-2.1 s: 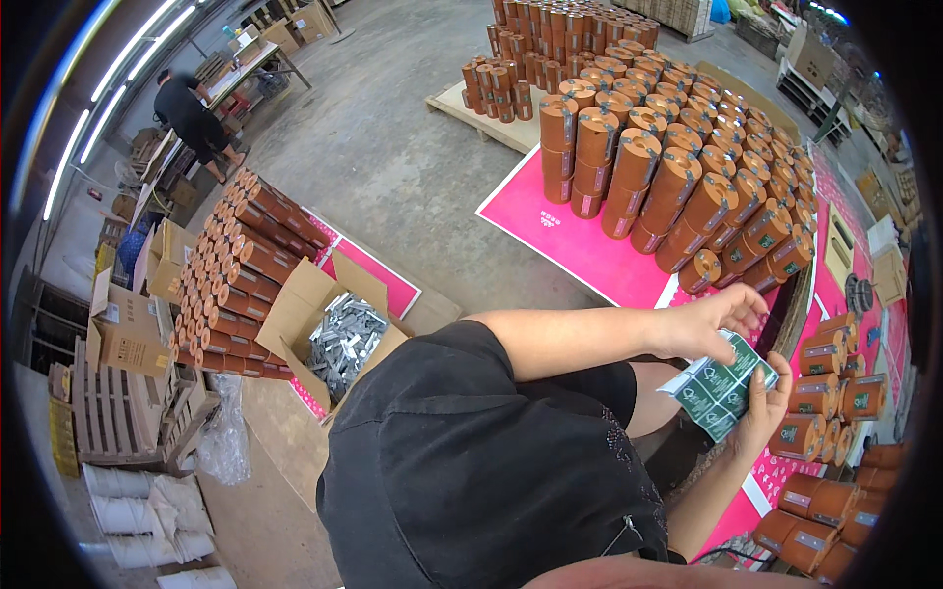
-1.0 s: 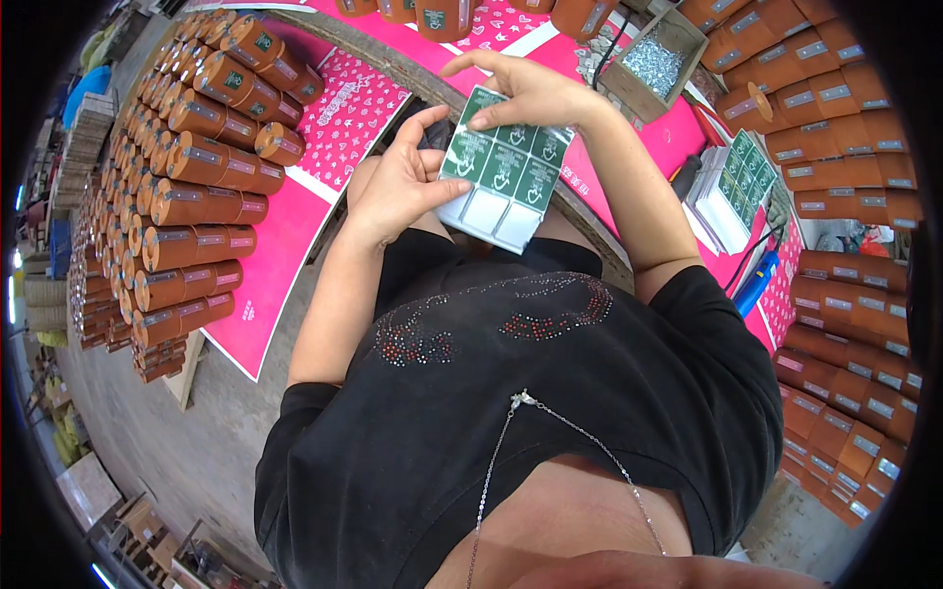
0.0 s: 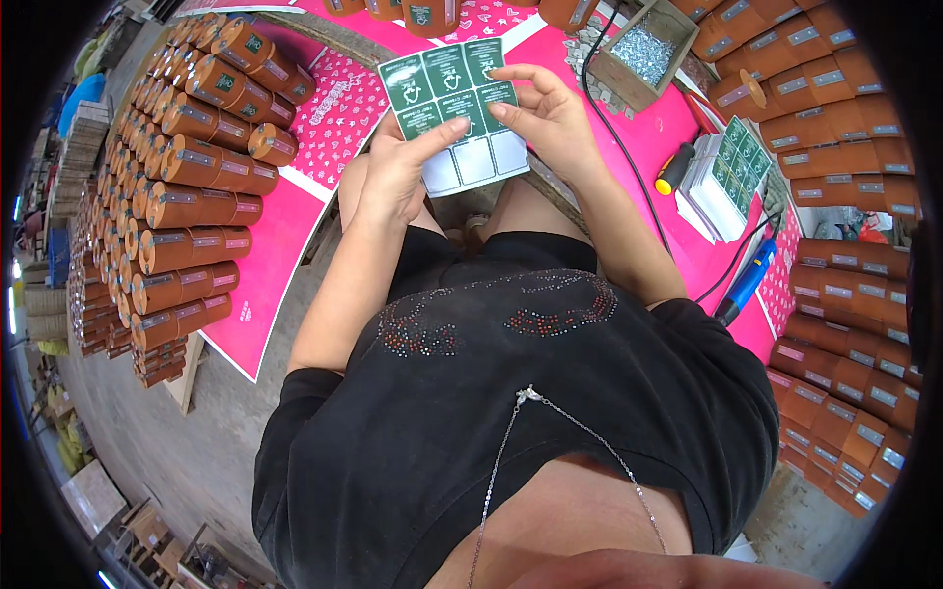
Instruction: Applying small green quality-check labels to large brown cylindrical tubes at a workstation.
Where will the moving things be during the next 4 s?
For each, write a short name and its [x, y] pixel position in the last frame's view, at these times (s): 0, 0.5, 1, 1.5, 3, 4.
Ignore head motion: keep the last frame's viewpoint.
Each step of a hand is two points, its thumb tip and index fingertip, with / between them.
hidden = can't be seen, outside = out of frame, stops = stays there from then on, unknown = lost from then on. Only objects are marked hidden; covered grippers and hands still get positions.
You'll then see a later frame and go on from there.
sheet of green labels: [454, 118] [461, 138] [446, 138] [430, 120] [442, 171] [470, 145]
small green label: [498, 106] [489, 117] [479, 120] [475, 127] [528, 144] [488, 95]
small green label: [461, 115] [457, 127] [448, 128] [448, 130] [439, 170] [472, 143]
left hand: [463, 128]/[444, 97] [476, 144]/[471, 117] [469, 143]/[461, 114] [471, 146]/[462, 123] [420, 162]/[438, 157] [468, 123]/[468, 126]
right hand: [493, 107]/[492, 76] [502, 110]/[491, 98] [495, 130]/[497, 119] [496, 146]/[501, 134] [541, 139]/[534, 143] [504, 92]/[509, 86]

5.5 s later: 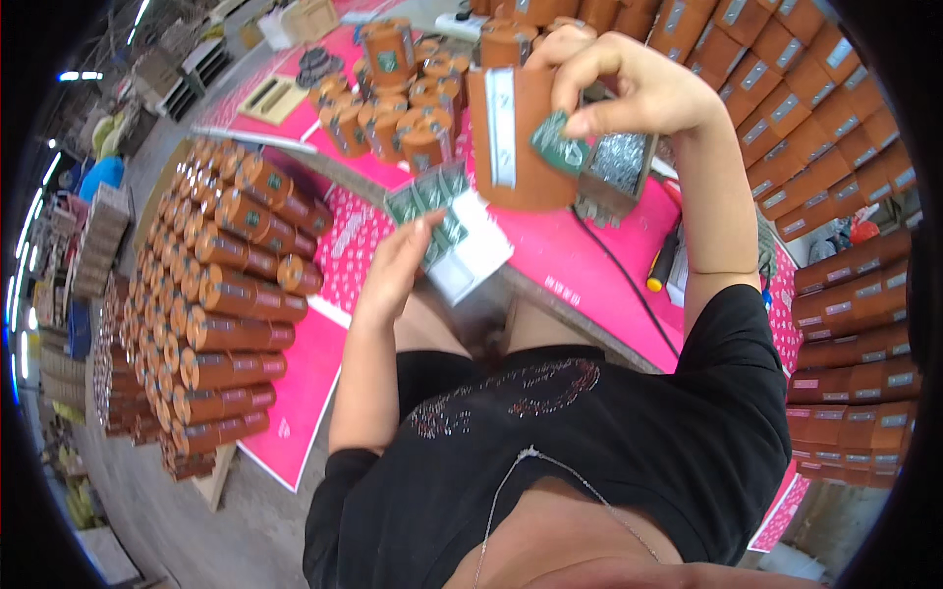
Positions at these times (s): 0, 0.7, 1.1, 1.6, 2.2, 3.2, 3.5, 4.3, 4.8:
sheet of green labels: [449, 233] [433, 195] stops
small green label: [560, 144] [459, 258] stops
brown cylindrical tube: [526, 140] [441, 262] [441, 269] stops
left hand: [419, 223]/[444, 221] [389, 249]/[433, 221] [398, 253]/[435, 226] [391, 254]/[432, 228] [420, 270]/[434, 240] [425, 271]/[434, 239] [428, 273]/[433, 238] [436, 276]/[434, 238] unknown
right hand: [580, 128]/[578, 110] [458, 254]/[464, 250] [451, 262]/[455, 254] [449, 263]/[457, 256] stops

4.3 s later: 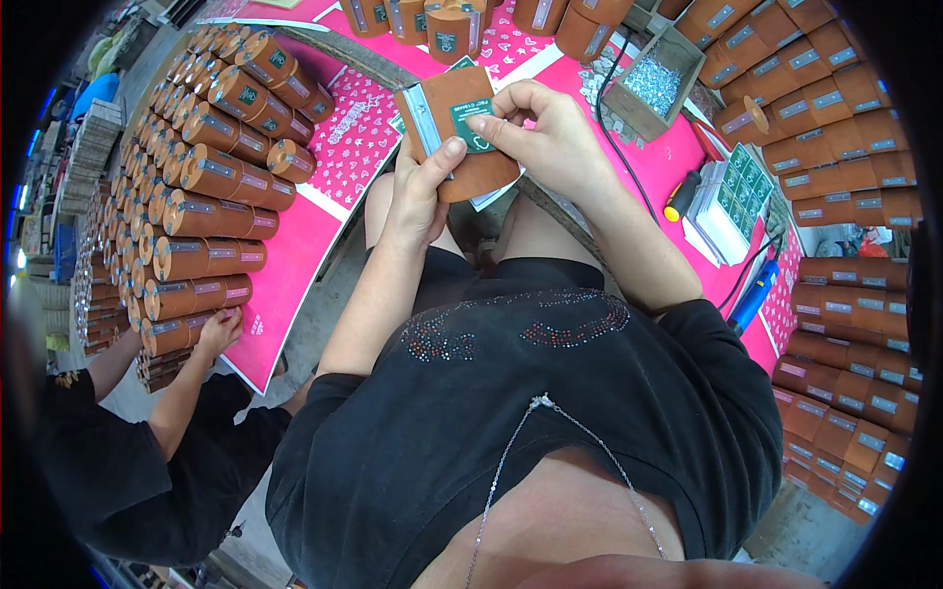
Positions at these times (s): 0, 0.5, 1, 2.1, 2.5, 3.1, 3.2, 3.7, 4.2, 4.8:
sheet of green labels: [466, 65] [466, 62] [467, 60] [495, 197] [423, 89] [417, 162] [413, 159] [414, 156] [426, 158] [435, 158]
small green label: [474, 125] [472, 125] [467, 125] [483, 123] [489, 132] outside outside outside stops
brown cylindrical tube: [458, 134] [457, 134] [456, 133] [470, 138] [463, 129] outside outside outside outside outside
small green label: hidden hidden hidden hidden hidden [415, 156] [412, 156] [412, 153] [422, 155] [442, 156]
right hand: [473, 123]/[488, 120] [470, 125]/[485, 122] [464, 126]/[494, 121] [438, 121]/[474, 67] [444, 91]/[457, 54] outside outside outside outside outside

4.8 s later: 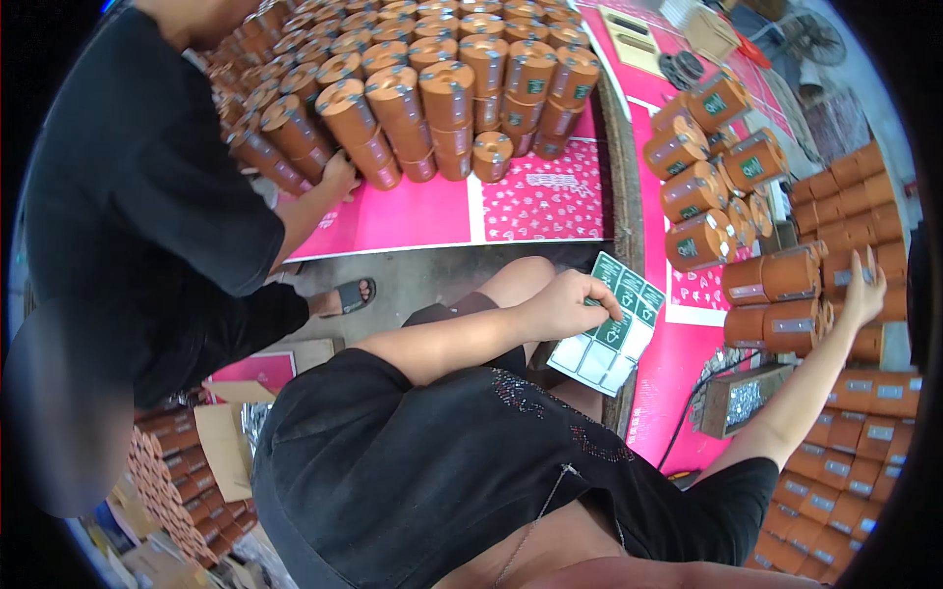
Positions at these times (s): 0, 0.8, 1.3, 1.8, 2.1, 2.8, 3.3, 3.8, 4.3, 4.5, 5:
sheet of green labels: [607, 324] [618, 359] [618, 367] [616, 369] [619, 371] [618, 376] [611, 367] [602, 365] [658, 357] [625, 345] [618, 350]
brown cylindrical tube: [850, 275] [765, 392] [746, 400] [746, 404] [745, 407] [743, 414] [735, 421] [731, 437] [666, 447] [700, 449] [695, 401]
small green label: [613, 328] [620, 365] [620, 372] [618, 375] [619, 377] [620, 382] [613, 375] [606, 365] [620, 352] stops
left hand: [601, 317]/[617, 319] [611, 354]/[625, 358] [612, 361]/[626, 364] [610, 363]/[624, 366] [613, 364]/[625, 369] [614, 367]/[628, 370] [607, 362]/[621, 364] [603, 357]/[608, 356] [657, 365]/[653, 369] [631, 322]/[631, 331] [611, 345]/[627, 323]
right hand: [857, 254]/[878, 269] [788, 399]/[811, 385] [766, 407]/[786, 393] [765, 411]/[783, 398] [764, 413]/[783, 400] [760, 418]/[780, 407] [754, 433]/[775, 409] [737, 439]/[761, 414] [676, 431]/[694, 387] [707, 435]/[730, 405] [694, 395]/[725, 372]

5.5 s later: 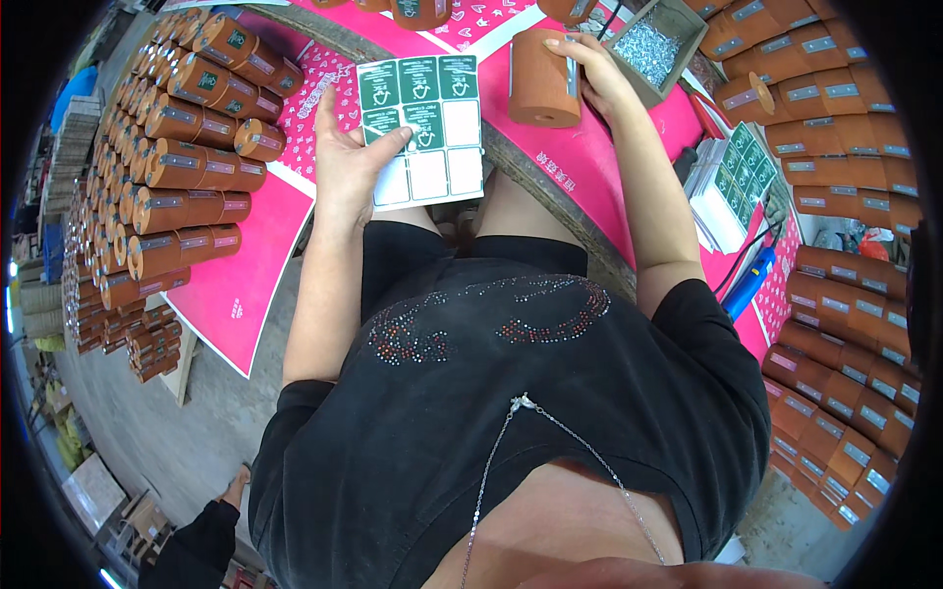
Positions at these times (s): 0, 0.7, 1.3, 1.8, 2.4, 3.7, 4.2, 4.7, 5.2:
sheet of green labels: [421, 130] [454, 127] [436, 120] [431, 123] [418, 143] [491, 157] [497, 150] [508, 142] [522, 141]
brown cylindrical tube: [545, 78] [569, 80] stops
small green label: [424, 127] [458, 120] [453, 124] [453, 134] [480, 104] [602, 72] [572, 65] [564, 76] [566, 77]
left hand: [405, 132]/[341, 92] [446, 142]/[427, 106] [437, 134]/[395, 92] [438, 141]/[398, 85] [398, 157]/[414, 129] [500, 102]/[484, 130] [534, 90]/[508, 119] [559, 91]/[523, 109] [566, 83]/[529, 103]
right hand: [555, 44]/[558, 37] [480, 94]/[497, 61] [463, 144]/[467, 128] [463, 140]/[458, 127] [502, 98]/[493, 100] [609, 65]/[609, 70] [580, 50]/[582, 61] [566, 59]/[570, 67] [566, 63]/[573, 69]

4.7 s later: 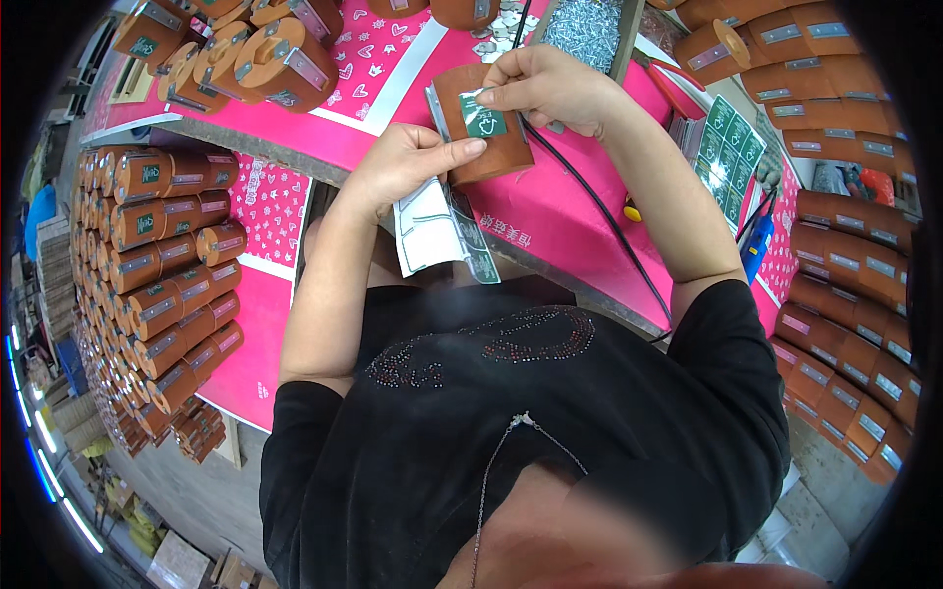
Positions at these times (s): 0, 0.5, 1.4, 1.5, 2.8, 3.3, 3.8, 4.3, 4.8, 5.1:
sheet of green labels: [439, 228] [454, 222] [457, 222] [457, 222] [328, 261] [295, 237] [296, 221] [295, 221] [319, 243] [332, 235]
brown cylindrical tube: [480, 124] [484, 120] [481, 120] [481, 120] [425, 83] [173, 30] [190, 35] [190, 35] [190, 35] hidden
small green label: [483, 113] [487, 113] [484, 114] [483, 114] [426, 102] [277, 65] [163, 63] [163, 63] hidden hidden
brown cylindrical tube: hidden hidden hidden hidden outside outside outside [467, 91] [455, 146] [471, 128]
left hand: [479, 144]/[446, 177] [486, 130]/[450, 170] [489, 131]/[450, 170] [488, 130]/[450, 169] [291, 250]/[289, 242] [250, 259]/[252, 260] [259, 241]/[249, 221] [271, 249]/[253, 225] [280, 258]/[255, 232] [305, 247]/[280, 215]
right hand: [477, 97]/[487, 101] [480, 99]/[492, 99] [498, 74]/[529, 44] [499, 76]/[531, 44] [385, 79]/[410, 13] [159, 66]/outside outside [460, 56]/[492, 14] [438, 111]/[469, 72] [480, 80]/[472, 60]

